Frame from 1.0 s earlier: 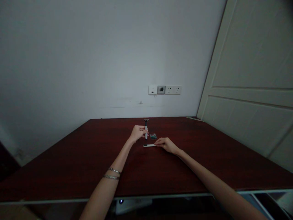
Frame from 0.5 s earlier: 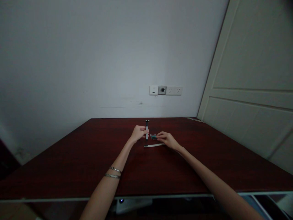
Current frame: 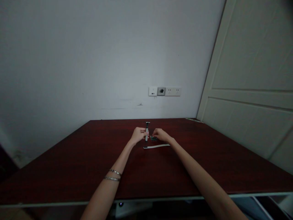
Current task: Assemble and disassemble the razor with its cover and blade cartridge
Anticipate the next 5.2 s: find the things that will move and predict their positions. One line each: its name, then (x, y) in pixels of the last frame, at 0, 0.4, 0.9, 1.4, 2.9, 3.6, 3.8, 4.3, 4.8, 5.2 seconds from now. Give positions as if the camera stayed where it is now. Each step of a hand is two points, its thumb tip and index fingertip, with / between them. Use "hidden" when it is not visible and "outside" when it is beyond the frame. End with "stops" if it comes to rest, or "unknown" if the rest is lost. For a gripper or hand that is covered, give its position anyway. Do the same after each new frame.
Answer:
razor with silver and black handle: (147, 131) (147, 132) (146, 131) (146, 130) (143, 128) (142, 125) (144, 127) (146, 131) stops
green-edged razor blade cartridge: hidden hidden (153, 135) (150, 131) (148, 128) (150, 123) (149, 122) (147, 124) stops
left hand: (149, 133)/(149, 133) (148, 133)/(149, 133) (148, 133)/(148, 132) (148, 131)/(148, 130) (146, 128)/(145, 127) (145, 128)/(144, 126) (146, 131)/(145, 130) (149, 137)/(146, 137) stops
right hand: (154, 136)/(152, 137) (154, 137)/(153, 138) (154, 135)/(153, 136) (152, 130)/(151, 131) (152, 130)/(149, 129) (152, 121)/(151, 122) (152, 121)/(151, 122) (151, 123)/(149, 123) stops

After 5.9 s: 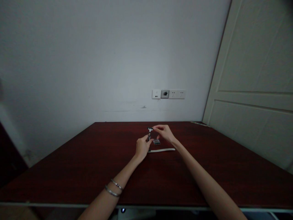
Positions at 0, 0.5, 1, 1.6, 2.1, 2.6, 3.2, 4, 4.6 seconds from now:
razor with silver and black handle: (149, 136) (149, 135) (149, 136) (147, 134) (143, 131) (145, 131) (146, 139) (147, 141) (147, 144)
green-edged razor blade cartridge: (151, 128) (151, 129) (151, 129) (150, 127) (144, 123) (145, 123) (147, 133) (145, 136) (143, 136)
left hand: (153, 139)/(152, 137) (153, 140)/(152, 136) (151, 139)/(151, 135) (151, 137)/(151, 133) (146, 131)/(147, 133) (146, 131)/(147, 136) (142, 143)/(140, 134) (143, 145)/(143, 138) (144, 140)/(142, 126)
right hand: (153, 128)/(152, 129) (154, 128)/(153, 129) (153, 129)/(152, 130) (153, 128)/(152, 128) (152, 133)/(153, 136) (146, 137)/(147, 141) (146, 144)/(149, 143) (146, 145)/(148, 144) (149, 137)/(151, 139)

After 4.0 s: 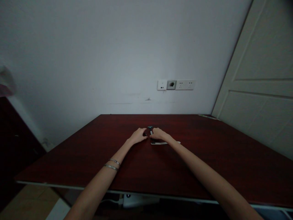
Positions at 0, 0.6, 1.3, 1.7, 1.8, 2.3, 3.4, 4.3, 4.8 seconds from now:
dark razor blade cartridge: hidden hidden (156, 127) (155, 128) (155, 128) (153, 125) (159, 127) (161, 131) (162, 132)
left hand: (147, 137)/(148, 130) (149, 132)/(147, 118) (154, 127)/(149, 122) (154, 128)/(150, 123) (154, 128)/(152, 123) (150, 124)/(152, 125) (154, 128)/(155, 124) (159, 137)/(162, 131) (159, 137)/(162, 129)
right hand: (150, 137)/(152, 136) (154, 130)/(155, 131) (159, 127)/(156, 127) (157, 129)/(155, 129) (157, 130)/(155, 129) (157, 126)/(156, 125) (160, 125)/(160, 127) (162, 130)/(161, 131) (162, 132)/(161, 133)

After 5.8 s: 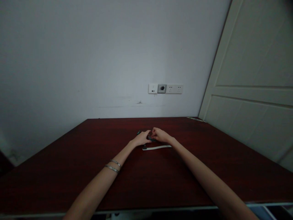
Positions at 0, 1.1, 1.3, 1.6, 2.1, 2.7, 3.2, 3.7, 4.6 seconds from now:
razor with silver and black handle: (141, 137) (139, 139) (140, 138) (146, 134) (188, 127) (193, 133) stops
clear plastic cartridge case: (152, 139) hidden hidden hidden (151, 138) (152, 137) (154, 133) (163, 134) (200, 132)
green-edged razor blade cartridge: (139, 132) (139, 133) (138, 133) (142, 129) (182, 124) (187, 129) stops
left hand: (151, 143)/(152, 133) (129, 125)/(132, 123) (129, 124)/(130, 122) (134, 126)/(134, 124) (148, 140)/(148, 130) (152, 141)/(152, 131) (154, 138)/(155, 126) (163, 140)/(164, 123) (155, 141)/(155, 139)
right hand: (152, 138)/(152, 139) (141, 140)/(140, 137) (141, 140)/(139, 137) (146, 136)/(146, 133) (188, 130)/(188, 129) (192, 137)/(193, 135) (184, 131)/(184, 128) (167, 144)/(163, 132) (205, 138)/(198, 131)

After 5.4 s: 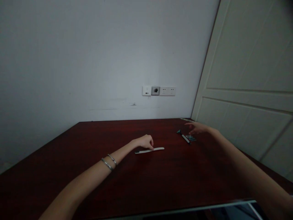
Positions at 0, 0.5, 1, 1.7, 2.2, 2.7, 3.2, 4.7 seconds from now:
white toothbrush with dark bristles: (150, 150) (154, 149) (158, 143) (199, 135) (199, 138) (197, 138) (196, 146) (196, 146)
left hand: (153, 150)/(153, 148) (152, 150)/(154, 150) (156, 143)/(155, 144) (140, 132)/(140, 134) unknown
right hand: (190, 135)/(184, 126) (169, 138)/(167, 138) (161, 145)/(162, 146) (199, 137)/(202, 141) (201, 141)/(204, 141) (200, 138)/(203, 139) (162, 135)/(164, 135) (156, 139)/(156, 136)

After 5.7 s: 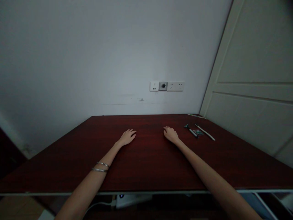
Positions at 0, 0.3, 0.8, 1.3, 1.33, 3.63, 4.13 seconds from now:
razor with silver and black handle: (192, 131) (192, 131) (192, 131) (193, 130) (193, 130) (140, 134) (139, 134)
green-edged razor blade cartridge: (186, 126) (186, 126) (186, 126) (187, 126) (187, 125) (140, 128) (139, 128)
left hand: (136, 135)/(136, 131) (136, 135)/(136, 131) (138, 130)/(140, 129) (144, 129)/(146, 128) (144, 129)/(146, 128) (141, 135)/(139, 136) (140, 135)/(138, 135)
right hand: (165, 130)/(164, 128) (188, 123)/(187, 120) (197, 132)/(196, 131) unknown

